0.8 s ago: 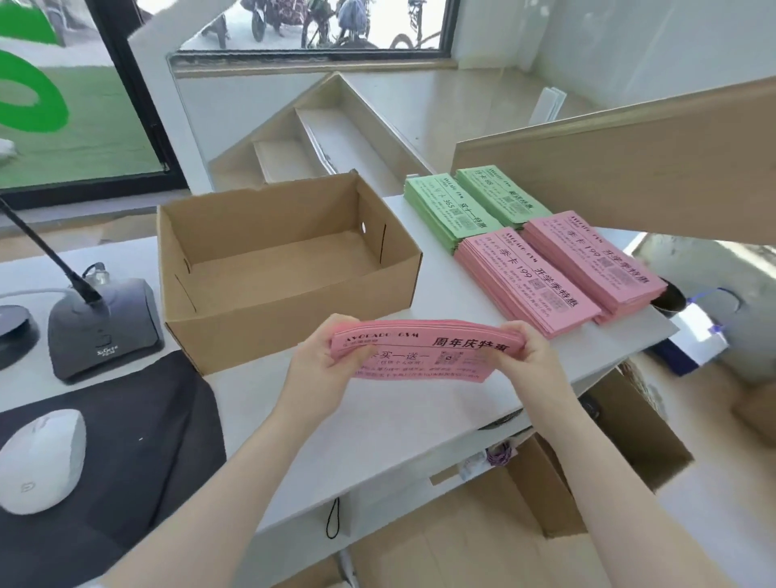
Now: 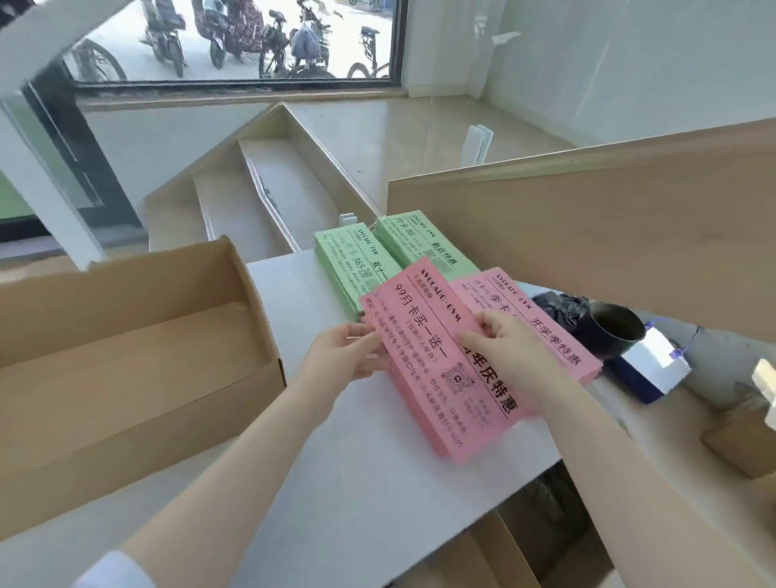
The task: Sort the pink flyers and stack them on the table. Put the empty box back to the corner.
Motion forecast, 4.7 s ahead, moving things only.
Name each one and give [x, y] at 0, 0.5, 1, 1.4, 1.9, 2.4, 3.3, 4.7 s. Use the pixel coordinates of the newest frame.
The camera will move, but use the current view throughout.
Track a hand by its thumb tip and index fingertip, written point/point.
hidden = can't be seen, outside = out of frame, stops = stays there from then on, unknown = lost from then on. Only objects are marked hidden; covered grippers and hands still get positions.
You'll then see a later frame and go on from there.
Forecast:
shallow empty cardboard box: [121, 376] [121, 376] [121, 376] [121, 376] [121, 376] [121, 376] [121, 376] [157, 372]
left hand: [383, 333]/[385, 335] [383, 324]/[362, 316] [396, 310]/[361, 298] [415, 345]/[378, 335] [416, 367]/[371, 354] [425, 356]/[375, 332] [470, 299]/[451, 293] outside
right hand: [452, 332]/[451, 331] [441, 328]/[450, 306] [427, 314]/[416, 311] [450, 347]/[442, 336] [452, 359]/[454, 349] [479, 352]/[476, 331] [496, 289]/[485, 291] [258, 306]/[266, 300]

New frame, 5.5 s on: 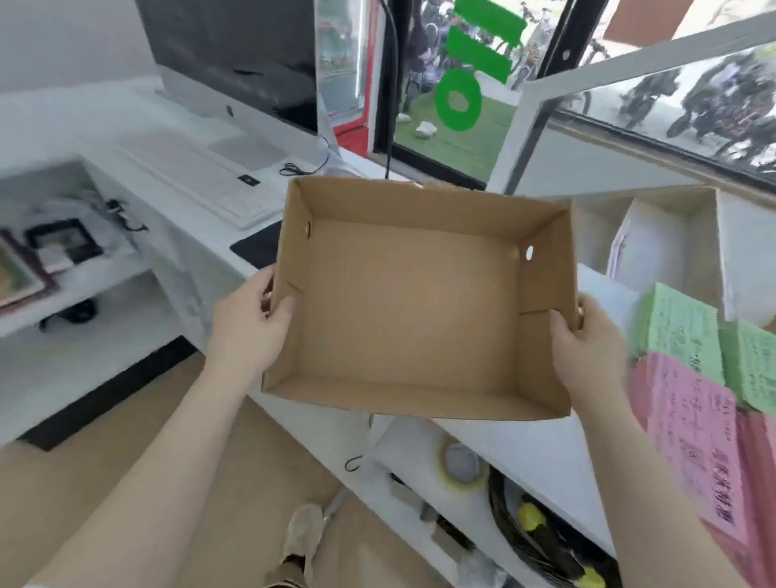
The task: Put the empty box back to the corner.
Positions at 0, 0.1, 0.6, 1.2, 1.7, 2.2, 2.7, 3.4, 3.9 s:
shallow empty cardboard box: [418, 303] [356, 322] outside outside outside hidden hidden outside outside
left hand: [289, 293]/[298, 259] [193, 348]/[195, 310] outside unknown
right hand: [552, 312]/[550, 297] [484, 316]/[481, 299] outside outside outside unknown

